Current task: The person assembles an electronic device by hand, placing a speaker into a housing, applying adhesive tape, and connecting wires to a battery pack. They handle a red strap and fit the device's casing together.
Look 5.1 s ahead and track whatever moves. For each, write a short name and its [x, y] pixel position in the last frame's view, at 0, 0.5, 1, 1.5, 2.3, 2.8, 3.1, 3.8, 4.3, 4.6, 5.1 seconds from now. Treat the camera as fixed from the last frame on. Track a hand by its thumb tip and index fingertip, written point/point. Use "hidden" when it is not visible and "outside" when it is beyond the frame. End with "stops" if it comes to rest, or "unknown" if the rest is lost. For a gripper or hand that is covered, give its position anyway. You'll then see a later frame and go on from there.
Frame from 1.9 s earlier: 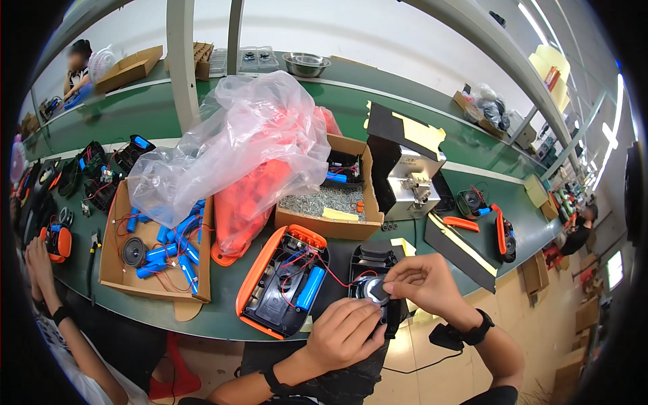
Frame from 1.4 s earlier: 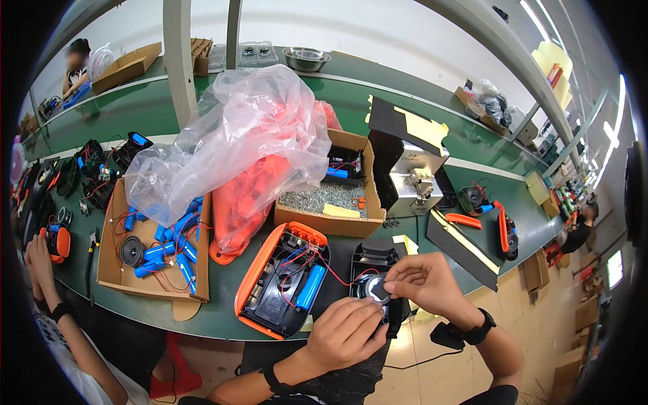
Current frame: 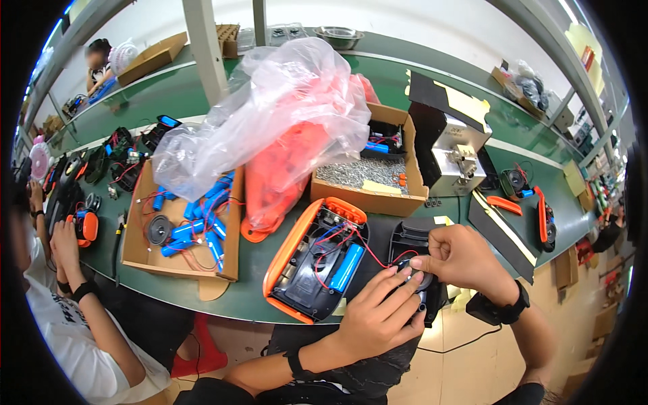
orange and black casing half with battery: [318, 260] [318, 260] [334, 258] [348, 260] [342, 258] [336, 271] [340, 270] [323, 270] [323, 272] [321, 274] [299, 272]
black casing half with speaker: [416, 263] [416, 270] [405, 267] [415, 273] [450, 259] [408, 249] [377, 253] [358, 263] [355, 264] [351, 264] [335, 270]
small black foam tape square: [408, 267] [417, 266] [405, 265] [423, 269] [453, 259] hidden hidden hidden hidden hidden hidden
orange plastic end cap: [291, 311] [319, 310] [341, 309] [337, 308] [355, 322] [367, 326] [376, 323] hidden hidden hidden hidden
left hand: [420, 311]/[416, 298] [329, 315]/[323, 290] [312, 259]/[293, 254] [327, 255]/[327, 236] [310, 247]/[357, 228] [325, 262]/[337, 220] [338, 268]/[323, 218] unknown
right hand: [413, 264]/[448, 265] [421, 269]/[451, 249] [399, 275]/[415, 247] [433, 264]/[416, 245] [499, 258]/[438, 230] [425, 275]/[430, 199] [373, 290]/[399, 213] [354, 309]/[382, 229] [350, 311]/[378, 233] [344, 312]/[375, 233] [333, 317]/[366, 240]

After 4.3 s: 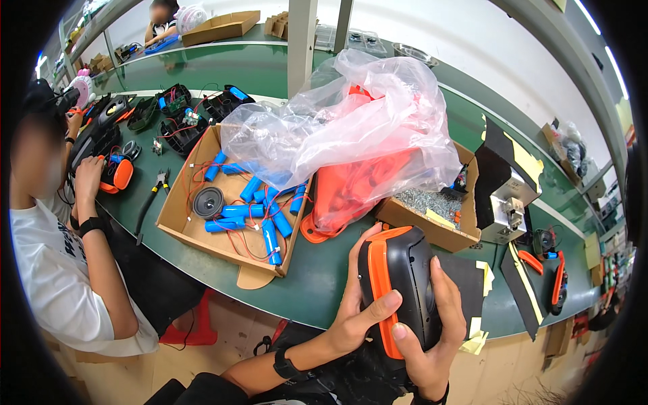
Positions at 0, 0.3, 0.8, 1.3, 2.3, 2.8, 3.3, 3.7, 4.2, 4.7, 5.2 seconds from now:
orange and black casing half with battery: [377, 289] [375, 290] [356, 285] [354, 283] [362, 286] [389, 289] [390, 286] [385, 288] [385, 294] [387, 302] [387, 302]
black casing half with speaker: [413, 288] [409, 287] [392, 289] [399, 284] [403, 290] [427, 283] [451, 290] [444, 294] [450, 305] stops
left hand: [398, 293]/[376, 228] [397, 293]/[377, 229] [391, 296]/[374, 226] [399, 282]/[376, 232] [390, 287]/[373, 230] [379, 255]/[380, 224] [372, 240]/[388, 229] [363, 254]/[359, 223] [367, 272]/[364, 233] [364, 270]/[364, 235] [372, 271]/[370, 235]
right hand: [394, 330]/[437, 263] [390, 331]/[435, 263] [378, 334]/[428, 267] [412, 320]/[412, 282] [414, 328]/[419, 287] [407, 315]/[448, 264] [484, 286]/[458, 274] [473, 294]/[464, 281] [486, 306]/[494, 287] [451, 85]/[424, 54] [356, 125]/[352, 120]

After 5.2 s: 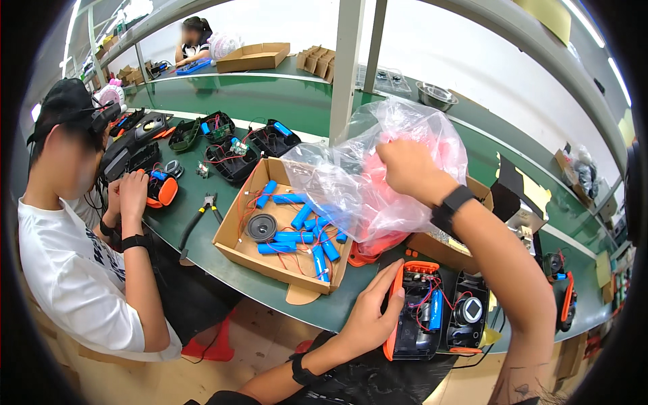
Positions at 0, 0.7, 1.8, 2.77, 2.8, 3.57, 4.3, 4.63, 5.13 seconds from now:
red fabric strap loop: hidden [366, 256] [456, 288] [399, 288] [403, 297] [409, 257] [392, 263] [391, 268] outside
orange plastic end cap: [466, 350] [466, 350] [466, 350] [466, 350] [466, 350] [465, 349] [477, 358] stops
left hand: [401, 290]/[399, 261] [404, 291]/[403, 268] [415, 298]/[420, 284] [425, 297]/[430, 273] [423, 295]/[427, 274] [414, 282]/[410, 275] [398, 288]/[391, 282] [396, 293]/[390, 285] outside/[452, 397]
right hand: [389, 166]/[385, 161] [380, 253]/[390, 255] [483, 276]/[472, 282] [493, 280]/[478, 247] [479, 290]/[473, 249] [470, 302]/[479, 279] [464, 330]/[479, 298] [460, 334]/[479, 302] [464, 334]/[473, 310]

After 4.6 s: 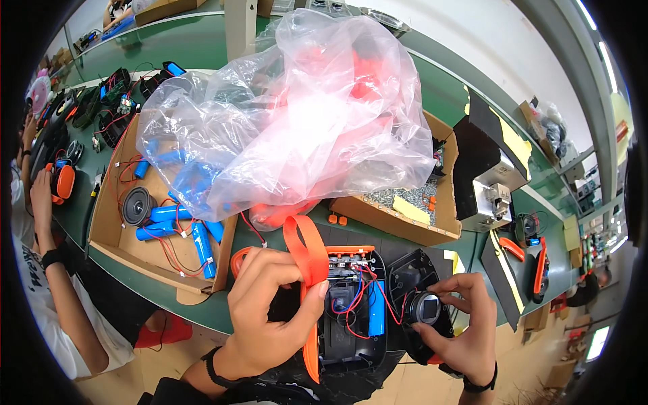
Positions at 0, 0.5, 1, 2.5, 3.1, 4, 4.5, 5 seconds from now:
black casing half with speaker: [419, 306] [418, 302] [430, 297] [421, 295] [431, 311] [432, 303] stops
small black foam tape square: [429, 309] [427, 303] [438, 297] [428, 298] hidden hidden hidden hidden
red fabric strap loop: [307, 248] outside [456, 383] [446, 390] [303, 209] [309, 203] [296, 207] [296, 210]
orange plastic end cap: [436, 359] [434, 355] [426, 347] [426, 350] [422, 353] stops
left hand: [318, 284]/[306, 277] outside/[411, 396] [417, 373]/[432, 359] [417, 379]/[425, 367] [320, 245]/[319, 233] [330, 266]/[318, 236] [329, 271]/[320, 239] [333, 268]/[314, 246]
right hand: [417, 326]/[443, 287] [423, 325]/[434, 298] [432, 317]/[443, 282] [436, 315]/[429, 291] [428, 322]/[432, 304] [331, 222]/[329, 187] [325, 220]/[315, 179] [321, 219]/[309, 186]

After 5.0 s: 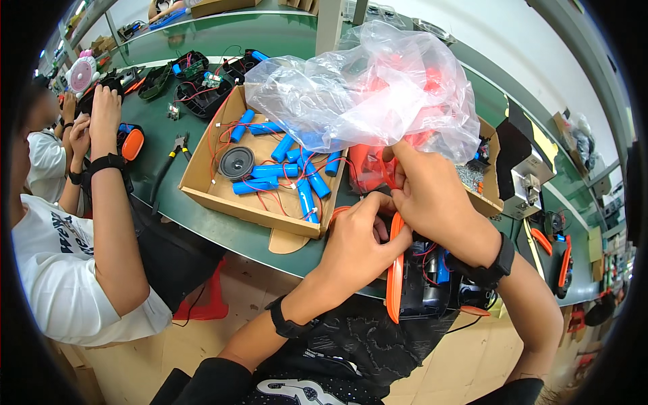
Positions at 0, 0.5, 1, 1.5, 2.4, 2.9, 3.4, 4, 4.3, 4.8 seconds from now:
orange and black casing half with battery: [420, 273] [418, 261] [421, 272] [420, 277] [415, 273] [413, 256] [417, 256] [415, 258] [405, 255] [405, 254]
red fabric strap loop: [390, 174] [394, 183] [375, 194] [372, 204] [369, 190] [376, 180] [376, 182] stops
orange plastic end cap: [475, 311] [475, 311] [475, 311] [475, 311] [472, 309] [446, 327] [409, 318] [417, 317] [405, 317] [402, 317]
left hand: [409, 227]/[394, 210] [409, 205]/[391, 202] [404, 208]/[410, 216] [389, 205]/[414, 208] [406, 296]/[372, 232] [402, 319]/[401, 301] [392, 322]/[404, 309] [393, 321]/[400, 311] [389, 323]/[390, 312] [390, 321]/[385, 312]
right hand: [401, 188]/[395, 160] [429, 302]/[456, 273] [372, 318]/[443, 293] [368, 323]/[430, 305] [468, 308]/[479, 306] [450, 331]/[459, 317] [424, 326]/[418, 307] [427, 322]/[466, 306] [403, 318]/[432, 301] [403, 319]/[430, 302]

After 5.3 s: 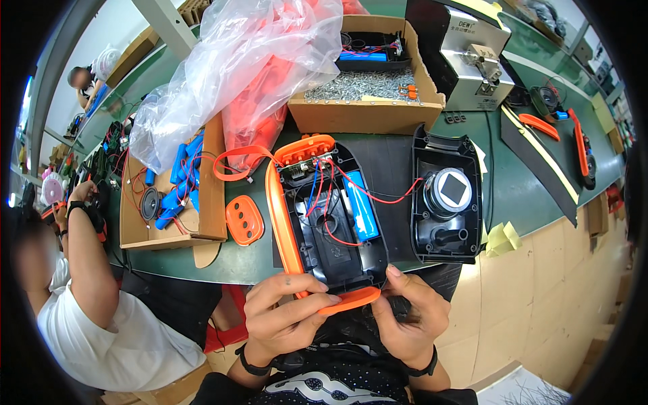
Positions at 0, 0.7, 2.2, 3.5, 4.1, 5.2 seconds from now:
orange and black casing half with battery: [328, 219] [330, 215] [334, 251] [334, 256] [353, 245] [364, 242]
black casing half with speaker: [446, 196] [446, 196] [446, 196] [428, 198] [489, 213] [462, 197]
small black foam tape square: [453, 188] [453, 188] [453, 188] [429, 188] [499, 205] [458, 195]
red fabric strap loop: [241, 162] [237, 167] [235, 179] [232, 190] [246, 180] [274, 174]
orange plastic end cap: [349, 301] [368, 288] [365, 328] [366, 332] [391, 323] [395, 318]
left hand: [336, 305]/[334, 293] [332, 299]/[357, 291] [284, 218]/[298, 174] [271, 228]/[305, 177] [277, 206]/[320, 166] [311, 191]/[339, 158]
right hand: [371, 293]/[388, 268] [360, 285]/[394, 222] [393, 323]/[389, 288] [442, 197]/[451, 171] [549, 198]/[461, 176] [519, 190]/[477, 155]

